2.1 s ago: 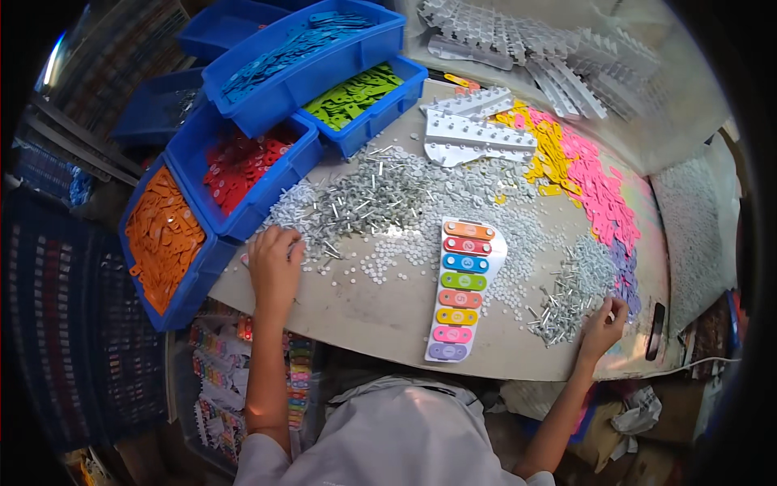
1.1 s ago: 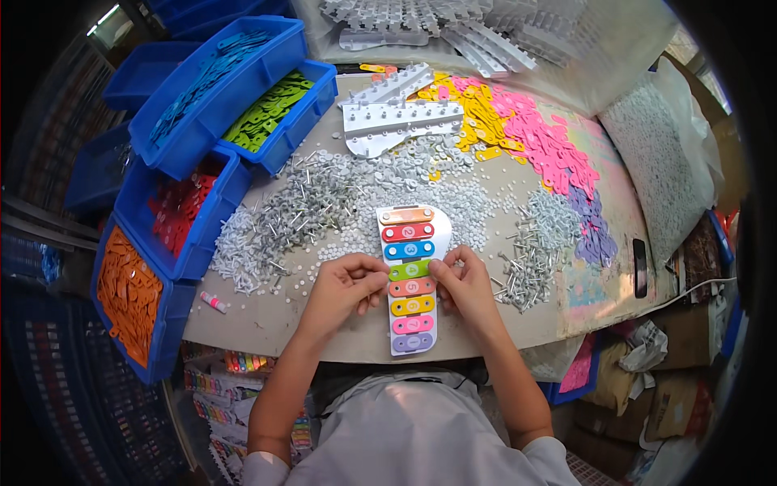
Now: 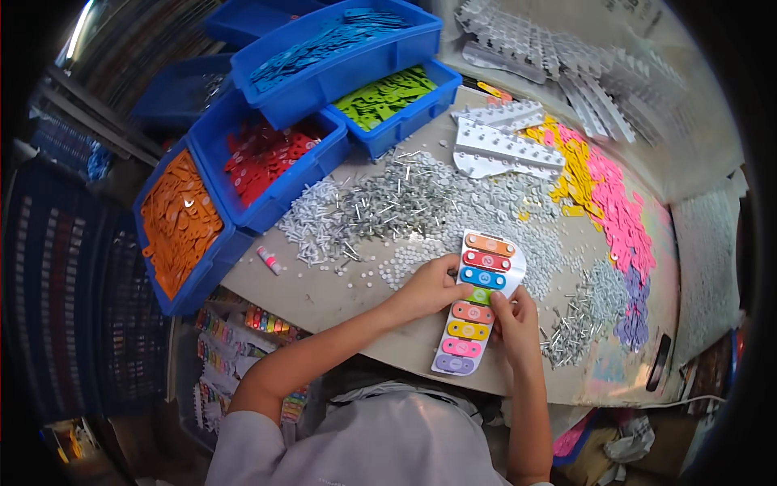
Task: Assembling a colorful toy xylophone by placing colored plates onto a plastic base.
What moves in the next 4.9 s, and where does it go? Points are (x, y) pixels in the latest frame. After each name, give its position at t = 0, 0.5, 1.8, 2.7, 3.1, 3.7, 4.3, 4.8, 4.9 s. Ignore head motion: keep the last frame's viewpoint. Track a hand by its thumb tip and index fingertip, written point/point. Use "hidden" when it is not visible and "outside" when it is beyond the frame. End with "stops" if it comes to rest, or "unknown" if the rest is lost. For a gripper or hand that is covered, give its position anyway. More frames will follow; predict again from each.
left hand: (469, 290)/(472, 272) (425, 263)/(421, 254) (412, 304)/(413, 296) (415, 310)/(416, 308) (411, 307)/(411, 305) (431, 312)/(433, 310) (456, 307)/(457, 306) (472, 308)/(460, 279) (481, 309)/(474, 279)
right hand: (495, 291)/(495, 299) (517, 291)/(514, 296) (616, 320)/(619, 313) (581, 327)/(584, 323) (608, 331)/(611, 329) (567, 329)/(567, 329) (495, 316)/(491, 317) (490, 314)/(491, 323) (491, 313)/(488, 327)

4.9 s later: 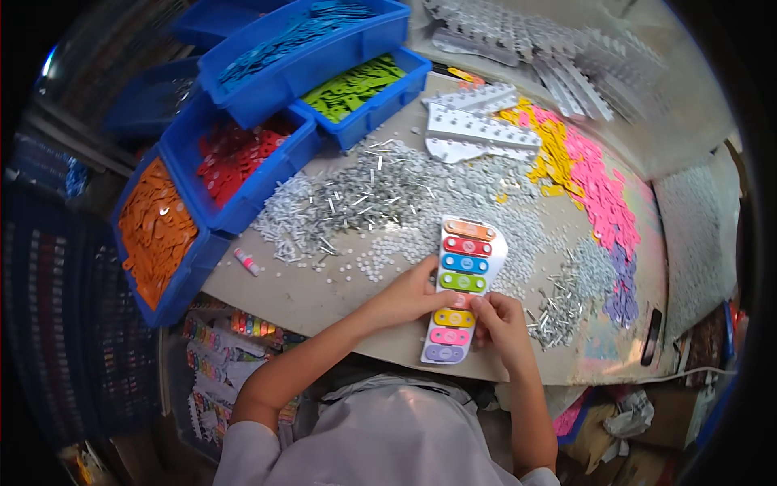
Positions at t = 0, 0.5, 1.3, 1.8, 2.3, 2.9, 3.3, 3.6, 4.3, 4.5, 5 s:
left hand: (464, 295)/(455, 265) (458, 297)/(451, 270) (297, 241)/(292, 241) (293, 243)/(288, 245) (397, 312)/(398, 304) (433, 317)/(435, 314) (437, 313)/(423, 282) (443, 316)/(434, 284) (443, 318)/(436, 285) (333, 260)/(327, 256) (269, 249)/(265, 247)
right hand: (476, 299)/(474, 313) (476, 297)/(473, 317) (579, 295)/(585, 286) (604, 294)/(608, 285) (570, 309)/(569, 307) (477, 320)/(474, 322) (469, 316)/(473, 317) (462, 320)/(469, 321) (472, 313)/(476, 313) (494, 322)/(494, 324) (540, 311)/(545, 308)

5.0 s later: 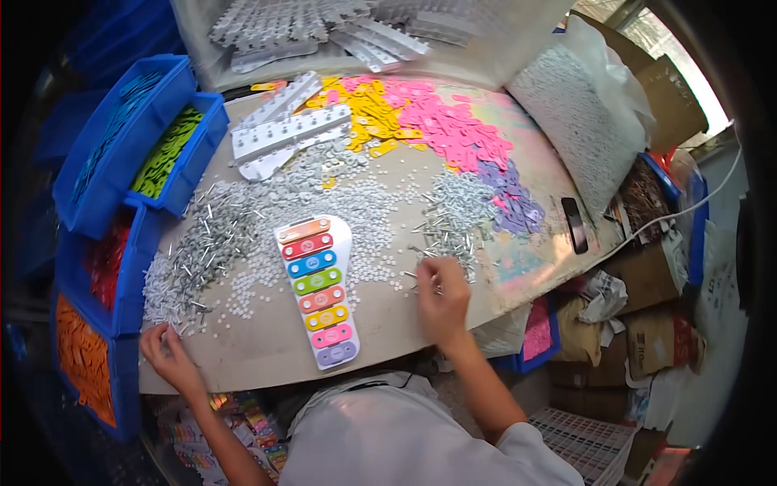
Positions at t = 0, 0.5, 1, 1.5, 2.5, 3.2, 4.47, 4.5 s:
left hand: (168, 329)/(165, 329) (223, 340)/(214, 337) (316, 355)/(318, 350) (322, 339)/(319, 325) (313, 331)/(299, 310) (182, 330)/(179, 326) (341, 352)/(315, 321) (342, 351)/(317, 320)
right hand: (424, 267)/(427, 262) (501, 220)/(502, 212) (474, 238)/(474, 242) (359, 333)/(366, 336) (364, 315)/(370, 321) (491, 234)/(493, 229) (360, 348)/(366, 345) (360, 349)/(365, 347)

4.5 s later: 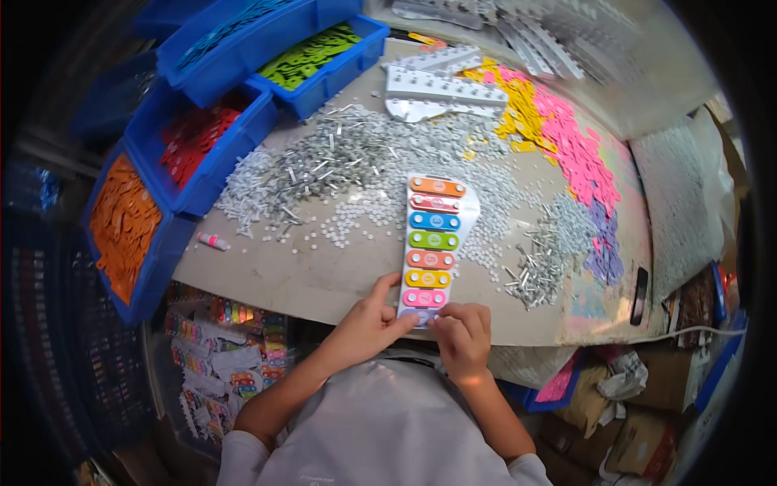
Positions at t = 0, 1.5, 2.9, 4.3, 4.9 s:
toy xylophone with colored plates: (432, 250) (222, 368) hidden hidden hidden
white plastic xylophone base: (443, 91) (443, 91) (443, 91) (457, 203) (429, 249)
left hand: (415, 318)/(399, 278) (237, 372)/(243, 358) (264, 322)/(256, 316) (403, 311)/(389, 269) (412, 330)/(440, 295)
right hand: (433, 322)/(442, 322) (385, 281)/(384, 266) (391, 277)/(390, 269) (457, 240)/(463, 209) (500, 255)/(503, 243)

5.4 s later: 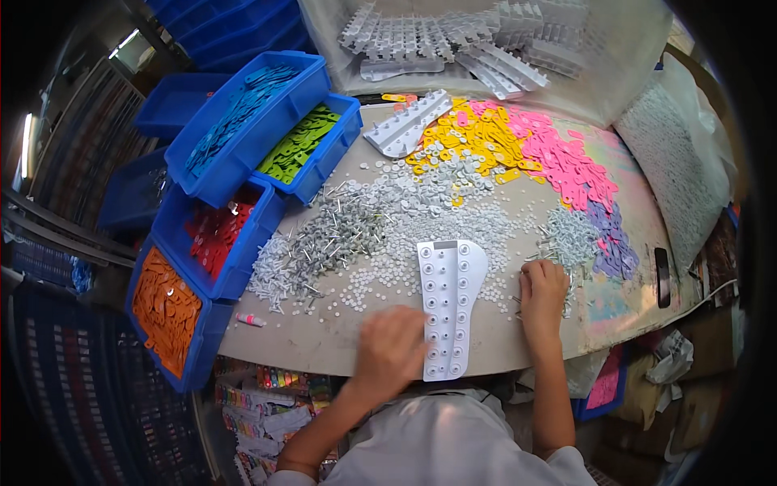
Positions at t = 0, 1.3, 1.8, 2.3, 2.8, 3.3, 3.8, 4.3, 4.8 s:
left hand: (427, 346)/(424, 318) (434, 268)/(429, 261) (449, 269)/(443, 259) (311, 299)/(308, 298) (306, 308)/(303, 306) (402, 299)/(403, 290) (446, 300)/(445, 296) (445, 307)/(445, 299) (445, 307)/(440, 280)
right hand: (526, 278)/(527, 271) (518, 283)/(521, 274) (517, 296)/(521, 288) (509, 288)/(504, 280) (454, 287)/(450, 270) (463, 290)/(464, 278) (534, 297)/(537, 291) (537, 293)/(541, 287) (540, 292)/(541, 287)

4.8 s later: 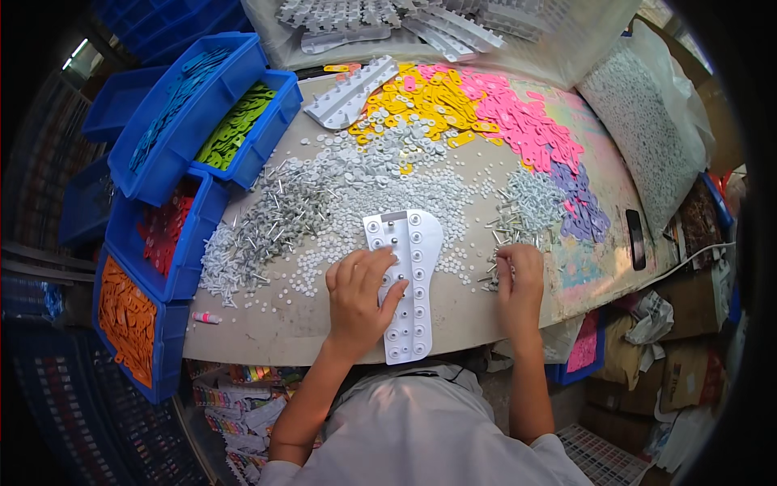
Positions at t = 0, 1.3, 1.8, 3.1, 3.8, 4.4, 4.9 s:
left hand: (401, 284)/(391, 256) (273, 290)/(270, 284) (395, 314)/(392, 307) (257, 292)/(254, 287) (400, 358)/(400, 353) (402, 353)/(404, 337) (358, 206)/(357, 201)
right hand: (504, 260)/(504, 255) (415, 300)/(415, 291) (486, 277)/(486, 268) (415, 334)/(409, 319) (437, 317)/(423, 298) (433, 318)/(421, 294) (424, 210)/(420, 198)

